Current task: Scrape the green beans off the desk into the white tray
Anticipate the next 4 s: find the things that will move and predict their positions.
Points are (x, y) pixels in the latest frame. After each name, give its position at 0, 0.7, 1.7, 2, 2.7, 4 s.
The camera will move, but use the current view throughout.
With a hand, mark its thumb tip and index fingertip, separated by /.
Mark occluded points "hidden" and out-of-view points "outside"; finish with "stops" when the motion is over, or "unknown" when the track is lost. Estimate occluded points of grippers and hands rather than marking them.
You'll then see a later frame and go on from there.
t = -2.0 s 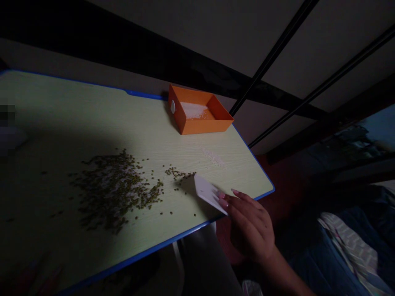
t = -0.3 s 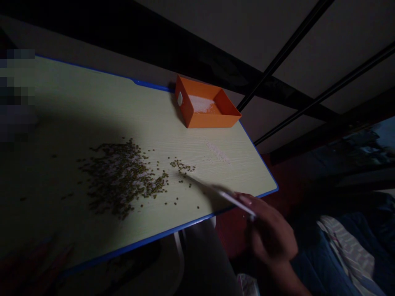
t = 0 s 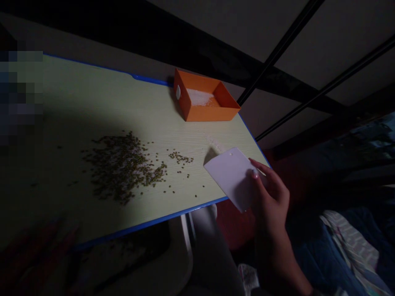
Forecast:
white plastic scraper: (233, 178) (216, 212) (208, 195) (215, 191) (193, 194) (167, 196)
pile of green beans: (122, 166) (122, 166) (124, 168) (123, 169) (121, 170) (110, 173)
right hand: (251, 172)/(251, 163) (237, 201)/(232, 191) (227, 182)/(223, 174) (232, 179)/(230, 171) (213, 180)/(208, 172) (188, 179)/(180, 174)

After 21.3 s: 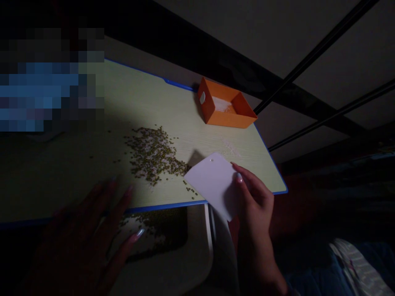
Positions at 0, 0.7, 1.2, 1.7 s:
white plastic scraper: (215, 183) (201, 190) (206, 190) (217, 182)
right hand: (236, 177)/(235, 168) (225, 183)/(224, 174) (231, 180)/(233, 172) (237, 176)/(240, 167)

